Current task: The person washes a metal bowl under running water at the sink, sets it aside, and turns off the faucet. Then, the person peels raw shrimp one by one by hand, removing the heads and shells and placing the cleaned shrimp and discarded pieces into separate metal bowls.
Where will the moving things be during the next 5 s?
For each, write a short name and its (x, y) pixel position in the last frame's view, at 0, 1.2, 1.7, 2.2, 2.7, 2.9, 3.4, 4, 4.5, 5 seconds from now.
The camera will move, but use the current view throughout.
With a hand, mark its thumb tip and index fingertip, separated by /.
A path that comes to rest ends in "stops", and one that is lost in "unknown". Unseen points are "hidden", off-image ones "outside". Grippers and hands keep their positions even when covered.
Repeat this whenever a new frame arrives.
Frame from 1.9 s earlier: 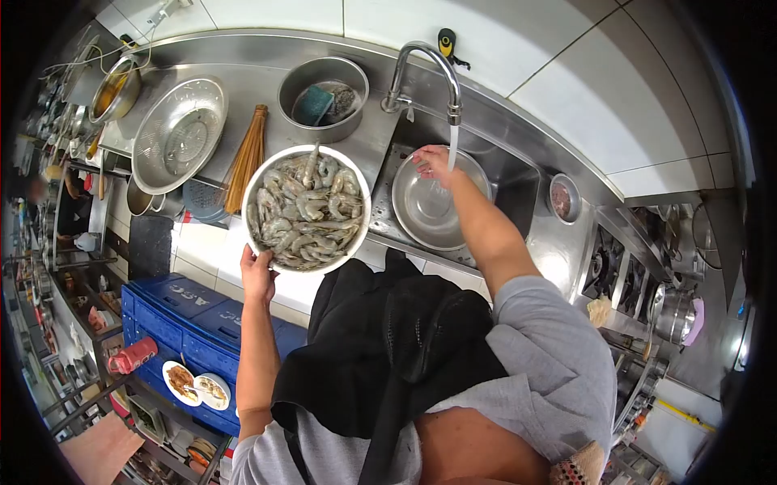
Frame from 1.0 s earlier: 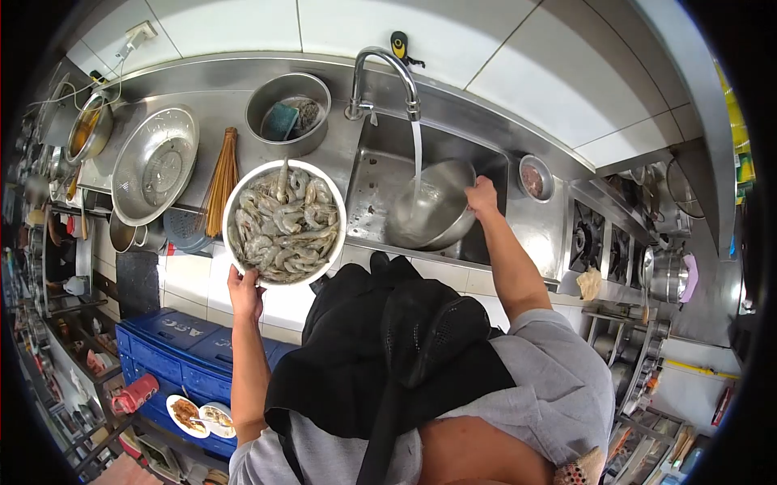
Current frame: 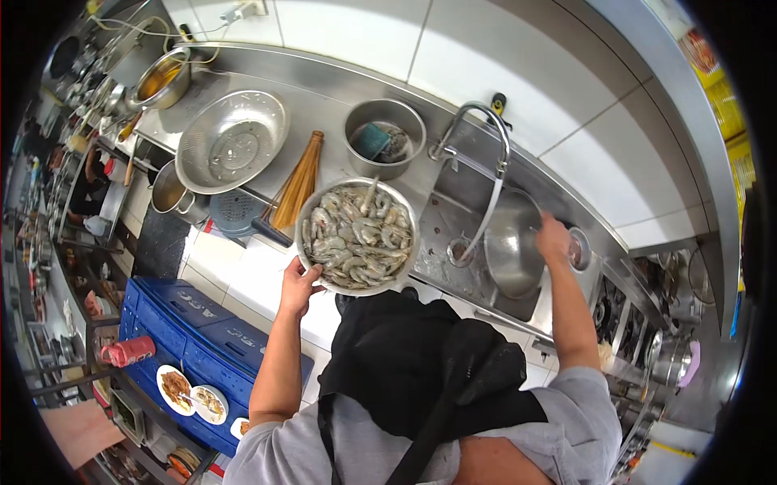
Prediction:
large steel mixing bowl: (515, 244) (556, 287) (577, 291) (577, 294) (386, 215) (292, 194) (252, 146) (258, 133) stops
left hand: (319, 264)/(318, 257) (287, 154)/(288, 145) (464, 173)/(458, 173) (501, 157)/(499, 152) (282, 249)/(283, 225) (219, 246)/(221, 230) (211, 188)/(216, 188) (260, 278)/(262, 272) (324, 351)/(317, 351) (408, 479)/(417, 484)
right hand: (545, 229)/(545, 219) (594, 307)/(604, 293) (599, 333)/(606, 333) (609, 347)/(617, 334) (507, 270)/(504, 249) (438, 241)/(435, 227) (418, 277)/(420, 265) (462, 378)/(464, 369) (436, 375)/(435, 367) (480, 376)/(468, 373)

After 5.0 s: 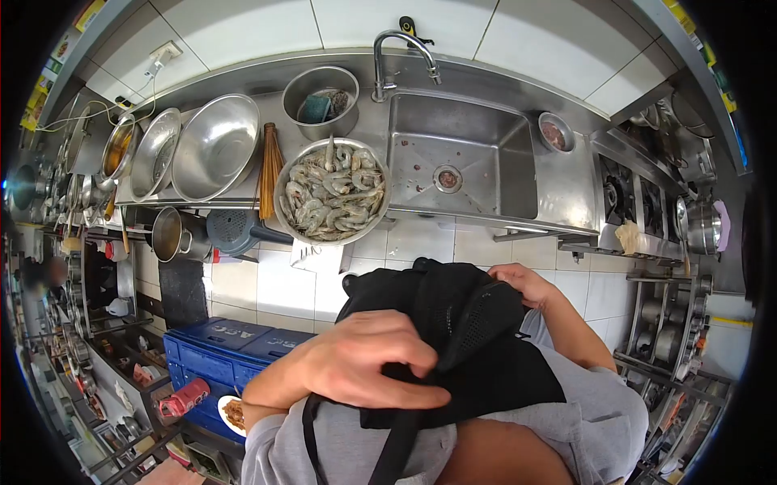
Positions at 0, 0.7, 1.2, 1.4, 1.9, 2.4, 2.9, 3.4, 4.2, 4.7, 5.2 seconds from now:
steel bowl full of raw shrimp: (331, 192) (331, 192) (331, 192) (331, 192) (331, 192) (336, 188) (348, 181) (334, 190) stops
small steel bowl of scraps: (556, 132) (556, 132) (556, 132) (556, 132) (556, 132) (556, 132) (556, 132) (553, 134) (442, 119) (373, 124) (352, 112)
left hand: (419, 392)/(425, 394) outside (137, 351)/(142, 334) (269, 273)/(273, 262) (324, 163)/(331, 158) (317, 161)/(315, 158) (306, 170)/(299, 157) (281, 194)/(273, 196) (280, 210)/(271, 216) (283, 215)/(278, 217) (288, 184)/(288, 176)
right hand: (495, 277)/(484, 280) (483, 299)/(463, 307) (432, 246)/(423, 258) (385, 263)/(387, 261) (405, 188)/(402, 187) (432, 168)/(425, 167) (523, 150)/(524, 137) (546, 153)/(551, 146) (459, 144)/(461, 135) (396, 141)/(395, 134) (372, 120)/(362, 112)

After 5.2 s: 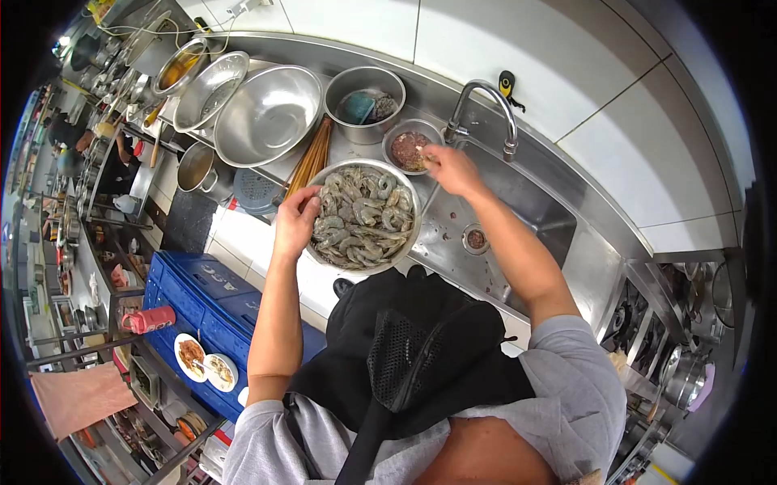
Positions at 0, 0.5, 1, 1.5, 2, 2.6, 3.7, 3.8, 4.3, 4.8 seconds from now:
raw grey shrimp: (322, 199) (344, 179) (345, 180) (308, 201) (257, 116) (260, 122) stops
raw grey shrimp: hidden hidden hidden hidden hidden hidden (340, 180) (335, 183) (248, 111) (249, 135)
left hand: (317, 201)/(320, 191) (335, 184)/(339, 174) (341, 183)/(340, 188) (292, 180)/(307, 177) (264, 122)/(257, 104) (359, 204)/(358, 194) (346, 181)/(348, 190) (343, 178)/(345, 190) (260, 110)/(248, 100) (323, 194)/(341, 181)
right hand: (427, 168)/(422, 154) (354, 177)/(357, 172) (346, 184)/(353, 178) (404, 73)/(402, 71) (422, 153)/(420, 148) (382, 186)/(371, 176) (354, 177)/(360, 177) (373, 156)/(374, 157) (413, 142)/(411, 140) (400, 157)/(394, 145)

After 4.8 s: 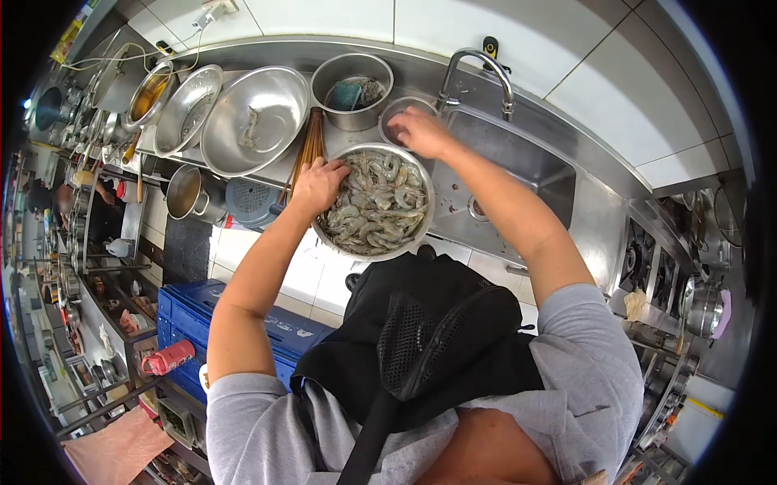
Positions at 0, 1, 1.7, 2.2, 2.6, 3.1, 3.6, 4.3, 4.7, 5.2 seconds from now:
raw grey shrimp: hidden (346, 140) (345, 144) (346, 150) (274, 121) (272, 140) stops
raw grey shrimp: hidden hidden hidden hidden hidden hidden (332, 171) (355, 173) (294, 176) (261, 149)
left hand: (331, 185)/(346, 169) (337, 145)/(342, 135) (336, 146)/(344, 137) (346, 155)/(349, 151) (274, 104)/(277, 104) (345, 216)/(345, 206) (336, 158)/(326, 150) (351, 181)/(349, 175) (301, 170)/(298, 159) (360, 208)/(360, 199)
right hand: (402, 133)/(394, 123) (364, 139)/(359, 128) (361, 136)/(358, 135) (354, 148)/(356, 146) (388, 73)/(391, 71) (430, 123)/(426, 115) (354, 189)/(360, 167) (372, 170)/(371, 173) (381, 184)/(369, 187) (363, 170)/(367, 160)

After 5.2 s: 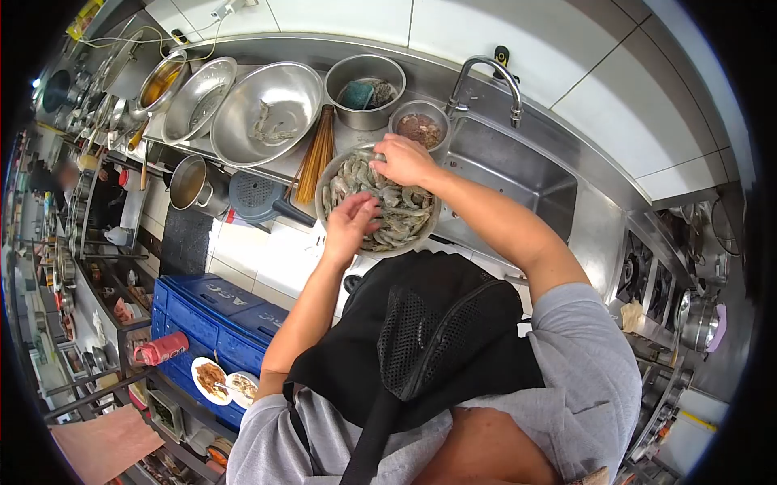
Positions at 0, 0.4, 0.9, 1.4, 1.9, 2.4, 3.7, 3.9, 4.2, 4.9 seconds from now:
raw grey shrimp: (378, 161) (354, 174) (353, 165) (365, 173) (264, 112) (273, 139) (273, 139) (273, 139) (273, 139) hidden
raw grey shrimp: hidden hidden hidden hidden hidden hidden (368, 176) (364, 176) (359, 193) (259, 121)
left hand: (370, 202)/(370, 194) (349, 176)/(361, 180) (357, 169)/(369, 170) (367, 163)/(368, 177) (264, 101)/(262, 105) (384, 201)/(396, 196) (370, 179)/(364, 176) (364, 175)/(356, 173) (354, 174)/(345, 175) (265, 124)/(256, 104)
right hand: (374, 167)/(378, 158) (375, 179)/(373, 174) (373, 158)/(368, 151) (375, 152)/(378, 150) (426, 114)/(427, 110) (425, 142)/(409, 132) (371, 184)/(374, 180) (365, 179)/(364, 174) (359, 178)/(362, 174) (418, 129)/(413, 106)

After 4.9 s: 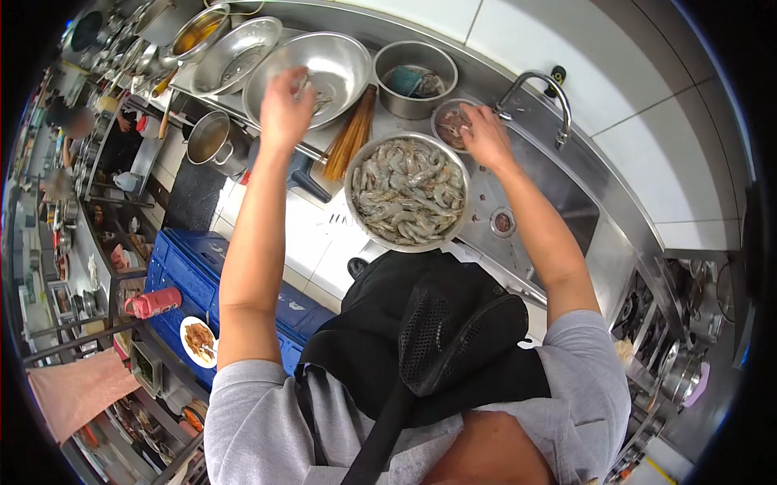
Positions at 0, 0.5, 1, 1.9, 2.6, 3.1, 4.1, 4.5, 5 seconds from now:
raw grey shrimp: hidden hidden (406, 173) (421, 158) (368, 107) (324, 88) stops
raw grey shrimp: hidden hidden hidden hidden hidden hidden (398, 179) (400, 162) (414, 177)
left hand: (311, 92)/(304, 69) (396, 195)/(412, 188) (402, 178)/(409, 169) (425, 162)/(416, 160) (370, 100)/(373, 100) (375, 203)/(389, 182) (385, 184)/(388, 176) (382, 154)/(383, 147) (409, 187)/(410, 172)
right hand: (465, 130)/(464, 105) (448, 175)/(441, 159) (436, 186)/(431, 172) (432, 165)/(436, 166) (467, 118)/(469, 97) (470, 123)/(471, 116) (409, 195)/(405, 177) (404, 184)/(409, 171) (436, 167)/(440, 182)

